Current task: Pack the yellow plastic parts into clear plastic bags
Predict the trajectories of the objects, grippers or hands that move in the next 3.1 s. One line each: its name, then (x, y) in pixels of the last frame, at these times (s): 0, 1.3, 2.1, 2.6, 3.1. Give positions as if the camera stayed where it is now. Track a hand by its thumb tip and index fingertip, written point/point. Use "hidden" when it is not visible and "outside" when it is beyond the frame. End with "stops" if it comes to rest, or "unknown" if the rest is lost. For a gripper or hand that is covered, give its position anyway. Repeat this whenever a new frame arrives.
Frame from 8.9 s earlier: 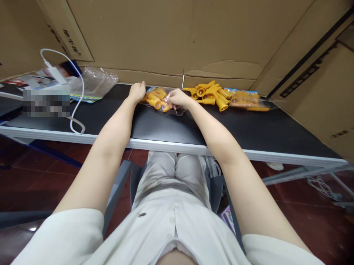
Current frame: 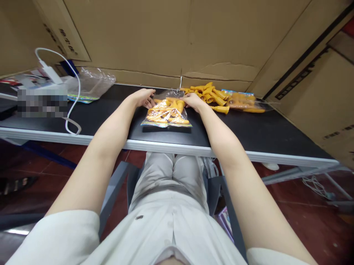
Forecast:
left hand: (156, 93)/(156, 96) (156, 97)/(153, 89) (155, 98)/(156, 94) (153, 102)/(156, 99) (156, 97)/(161, 95)
right hand: (179, 99)/(181, 100) (184, 96)/(185, 94) (188, 99)/(186, 96) (186, 98)/(182, 100) (179, 100)/(184, 96)

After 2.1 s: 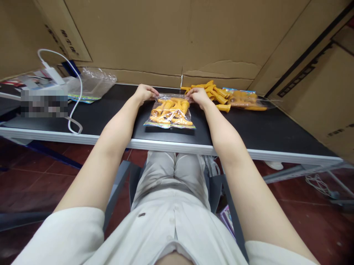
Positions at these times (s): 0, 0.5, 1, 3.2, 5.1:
clear plastic bag with printed header: (171, 112) (170, 111) (165, 111) hidden (255, 94)
left hand: (156, 97)/(157, 94) (154, 101)/(157, 98) (157, 97)/(162, 95) (147, 88)/(150, 87) (149, 93)/(151, 89)
right hand: (189, 98)/(187, 95) (187, 97)/(183, 99) (180, 100)/(185, 95) unknown

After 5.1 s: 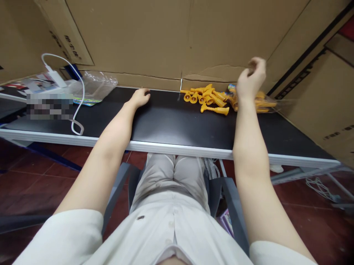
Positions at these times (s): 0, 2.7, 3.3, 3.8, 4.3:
clear plastic bag with printed header: (97, 87) hidden (157, 87) (161, 92) (161, 93)
yellow plastic horn part: (216, 110) (204, 105) stops
right hand: (247, 75)/(250, 60) (207, 113)/(204, 112) stops

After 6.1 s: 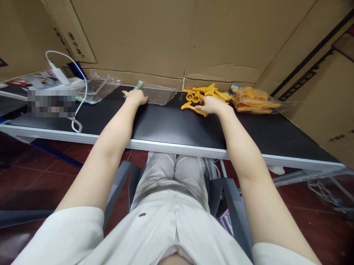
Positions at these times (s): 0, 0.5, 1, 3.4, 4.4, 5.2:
clear plastic bag with printed header: (157, 94) (147, 94) (148, 95) (161, 98) (160, 97) (164, 98)
yellow plastic horn part: (195, 109) (194, 107) (193, 100) (165, 102) (153, 100) (152, 100)
left hand: (148, 98)/(140, 95) (160, 97)/(155, 96) (164, 104)/(163, 103) unknown
right hand: (194, 109)/(198, 107) (191, 113)/(197, 108) (194, 105)/(198, 101) (170, 104)/(171, 101) (157, 105)/(158, 97) (187, 95)/(187, 93)

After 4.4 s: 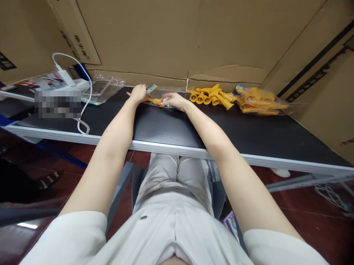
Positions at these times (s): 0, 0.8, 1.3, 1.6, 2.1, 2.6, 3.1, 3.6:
clear plastic bag with printed header: (164, 98) (167, 99) (167, 98) (167, 98) (167, 100) (168, 102) stops
yellow plastic horn part: (225, 102) (225, 102) (224, 100) (223, 97) (188, 102) (176, 101) (166, 97) (166, 97)
left hand: (146, 87)/(149, 89) (152, 95)/(150, 87) stops
right hand: (160, 106)/(161, 98) (191, 96)/(191, 94) (218, 100)/(226, 98) (214, 92)/(221, 91) (192, 107)/(192, 103) (181, 110)/(182, 106) (176, 102)/(178, 98) (177, 106)/(171, 102)

